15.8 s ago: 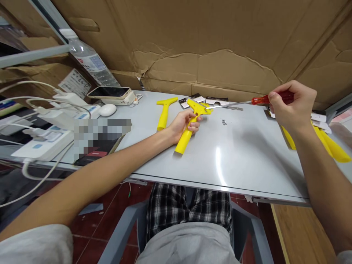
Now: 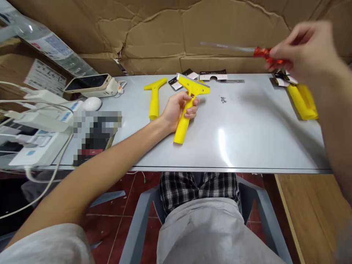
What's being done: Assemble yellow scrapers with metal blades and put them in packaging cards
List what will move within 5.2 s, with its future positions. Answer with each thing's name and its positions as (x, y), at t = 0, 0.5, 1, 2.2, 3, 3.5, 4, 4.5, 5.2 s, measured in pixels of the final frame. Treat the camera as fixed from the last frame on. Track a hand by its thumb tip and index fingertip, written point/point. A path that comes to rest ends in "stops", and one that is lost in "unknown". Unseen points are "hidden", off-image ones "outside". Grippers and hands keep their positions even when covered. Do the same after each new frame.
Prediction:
yellow scraper with metal blade: (188, 107) (195, 107) (194, 113) (195, 113) (199, 118) stops
red-handled screwdriver: (257, 51) (236, 90) (231, 87) stops
small metal screw: hidden hidden hidden (226, 104) (220, 101) (221, 103) (221, 104) (220, 106) (220, 107)
left hand: (194, 93)/(193, 93) (203, 92)/(202, 84) (212, 100)/(209, 99) (216, 109)/(212, 107) (223, 110)/(212, 106) (221, 111)/(215, 106) (224, 111)/(213, 108) stops
right hand: (269, 47)/(284, 52) (238, 98)/(244, 96) (226, 103)/(222, 102) (229, 104)/(228, 105) (223, 103)/(221, 102) (224, 105)/(221, 103) (225, 108)/(222, 107) (223, 109)/(223, 108) (222, 110)/(223, 110)

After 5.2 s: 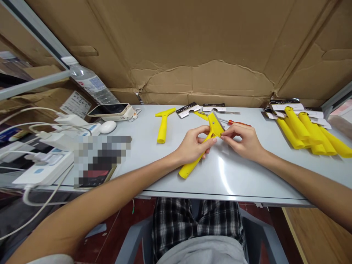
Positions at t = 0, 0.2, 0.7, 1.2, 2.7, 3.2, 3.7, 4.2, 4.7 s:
yellow scraper with metal blade: (202, 145) (202, 145) (202, 145) (203, 145) (203, 144) (212, 133) (210, 128) (200, 141) (200, 138)
left hand: (223, 141)/(215, 138) (222, 140)/(215, 137) (223, 140)/(215, 137) (222, 143)/(217, 138) (221, 142)/(218, 137) (204, 139)/(219, 125) (203, 138)/(218, 130) (210, 131)/(211, 122) (210, 127)/(208, 119)
right hand: (222, 138)/(223, 138) (222, 138)/(222, 137) (221, 140)/(225, 135) (221, 141)/(227, 132) (221, 139)/(224, 133) (220, 138)/(223, 132) (227, 126)/(225, 126) (227, 134)/(222, 131) (229, 129)/(225, 128)

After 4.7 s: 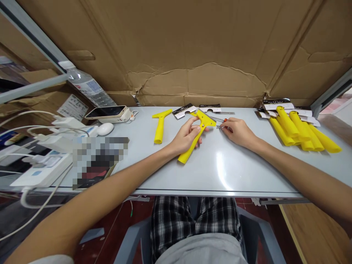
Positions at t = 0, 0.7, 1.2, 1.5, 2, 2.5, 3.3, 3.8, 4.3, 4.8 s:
yellow scraper with metal blade: (195, 138) (197, 139) (202, 149) (202, 149) (203, 150) (194, 137) (190, 133) stops
red-handled screwdriver: (224, 120) (224, 120) (224, 120) (224, 120) (224, 120) (225, 121) (237, 109) (238, 112) stops
left hand: (204, 127)/(203, 119) (207, 129)/(205, 122) (215, 140)/(216, 133) (215, 140)/(216, 133) (215, 140)/(216, 133) (203, 126)/(202, 120) (194, 121)/(192, 115) stops
right hand: (224, 128)/(220, 128) (225, 131)/(220, 132) (219, 130)/(215, 130) (216, 129)/(213, 130) (217, 129)/(216, 128) (235, 122)/(236, 118) (248, 104)/(248, 109) (248, 108)/(249, 111) stops

